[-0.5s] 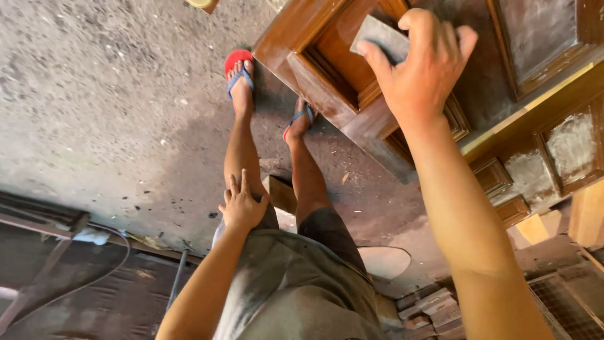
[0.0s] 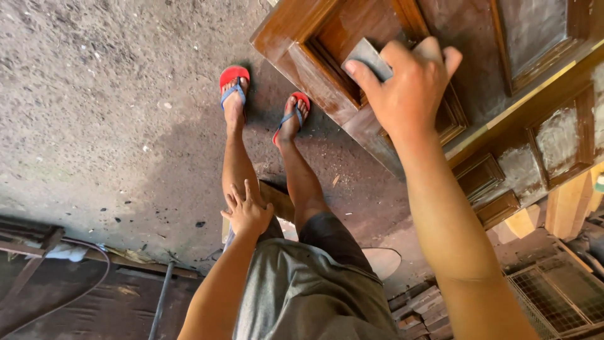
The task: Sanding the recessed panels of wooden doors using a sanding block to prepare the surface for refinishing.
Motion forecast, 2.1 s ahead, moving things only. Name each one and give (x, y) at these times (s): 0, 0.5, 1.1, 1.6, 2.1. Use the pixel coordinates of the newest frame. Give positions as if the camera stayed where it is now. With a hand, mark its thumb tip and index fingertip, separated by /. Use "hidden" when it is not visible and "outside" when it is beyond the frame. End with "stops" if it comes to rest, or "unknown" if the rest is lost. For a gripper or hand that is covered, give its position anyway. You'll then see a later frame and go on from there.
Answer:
gray sanding block: (372, 61) (354, 36) (358, 28) (360, 28) (359, 39)
right hand: (346, 55)/(382, 61) (327, 47)/(370, 57) (337, 26)/(375, 38) (338, 24)/(377, 47) (342, 29)/(376, 43)

